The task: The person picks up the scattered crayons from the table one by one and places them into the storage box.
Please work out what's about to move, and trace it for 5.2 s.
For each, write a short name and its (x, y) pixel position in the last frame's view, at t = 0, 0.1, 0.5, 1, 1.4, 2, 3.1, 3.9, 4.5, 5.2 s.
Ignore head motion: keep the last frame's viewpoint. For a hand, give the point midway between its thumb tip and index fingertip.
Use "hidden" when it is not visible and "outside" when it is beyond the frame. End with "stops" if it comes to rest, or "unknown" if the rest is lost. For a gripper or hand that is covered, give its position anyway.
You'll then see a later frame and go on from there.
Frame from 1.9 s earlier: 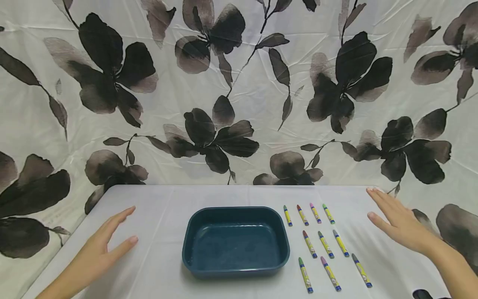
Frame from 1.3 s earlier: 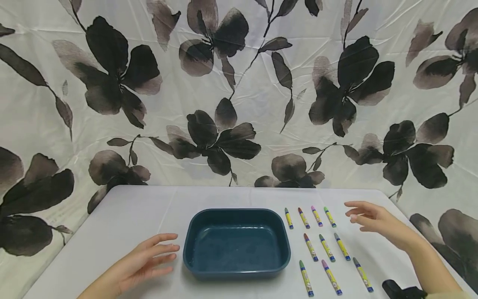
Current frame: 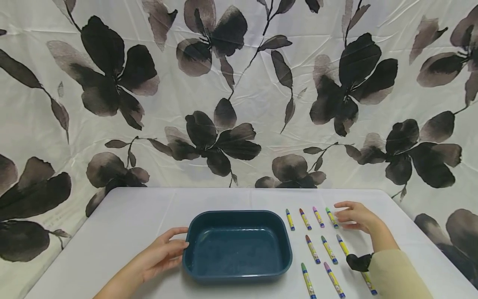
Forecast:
light green crayon: (332, 218) (332, 218) (332, 218) (332, 217) (332, 217) (331, 217) (307, 207) (285, 216) (264, 223) (245, 234)
right hand: (327, 209) (326, 210) (324, 212) (320, 213) (320, 214) (320, 212) (296, 202) (275, 209) (254, 215) (236, 227)

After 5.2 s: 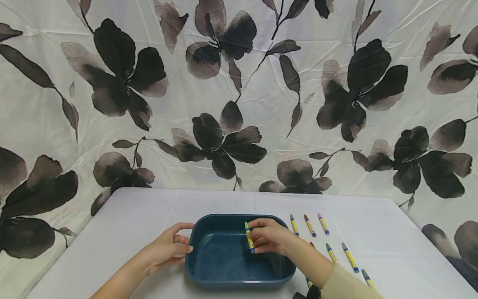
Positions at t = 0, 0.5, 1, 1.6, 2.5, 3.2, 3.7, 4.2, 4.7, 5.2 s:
light green crayon: (249, 238) (240, 247) (235, 249) (207, 255) stops
right hand: (240, 230) (230, 240) (226, 241) (227, 236) (250, 222) (275, 211) (291, 205) (302, 207) (310, 209) (313, 212)

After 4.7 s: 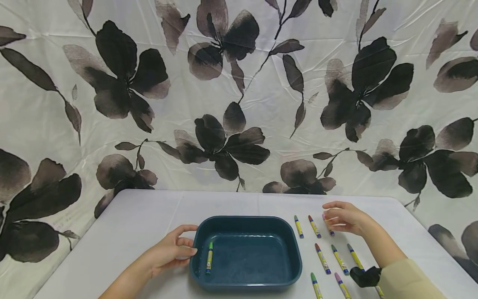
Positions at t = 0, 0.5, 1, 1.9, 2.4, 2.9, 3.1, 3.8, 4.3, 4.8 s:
pink crayon: (329, 226) (329, 226) (329, 226) (330, 222) (326, 218) (325, 215) (323, 213) (315, 212) (306, 213) (294, 217)
right hand: (314, 211) (318, 214) (320, 219) (320, 219) (316, 215) (314, 210) (312, 210) (302, 207) (293, 207) (282, 211)

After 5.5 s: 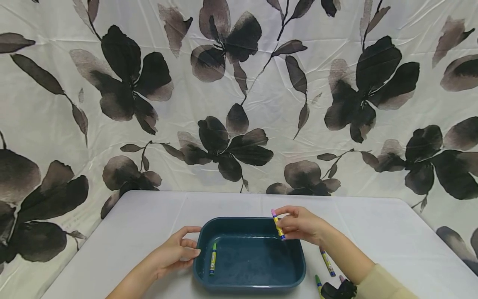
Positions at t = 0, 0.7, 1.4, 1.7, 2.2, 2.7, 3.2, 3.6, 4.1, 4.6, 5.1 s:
pink crayon: (279, 225) (263, 233) (245, 244) (238, 250) (234, 252) (217, 259) stops
right hand: (267, 218) (252, 225) (235, 237) (229, 243) (225, 245) (230, 238) (256, 225) (273, 211) (283, 205) (292, 207) (299, 212)

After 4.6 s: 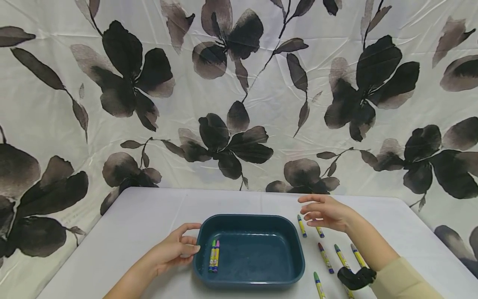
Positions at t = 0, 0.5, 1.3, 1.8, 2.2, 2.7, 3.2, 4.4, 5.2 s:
dark red crayon: (319, 229) (319, 229) (319, 229) (319, 229) (314, 223) (310, 219) (301, 215) (269, 230) (251, 245)
right hand: (292, 204) (299, 210) (310, 215) (307, 219) (305, 221) (303, 216) (292, 209) (258, 223) (240, 234)

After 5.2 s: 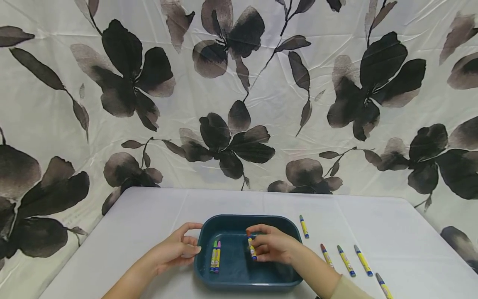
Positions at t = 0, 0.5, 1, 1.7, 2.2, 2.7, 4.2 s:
dark red crayon: (252, 247) (247, 249) (240, 249) (222, 257) stops
right hand: (241, 235) (238, 238) (231, 240) (238, 230) (256, 221) (279, 212) (299, 222)

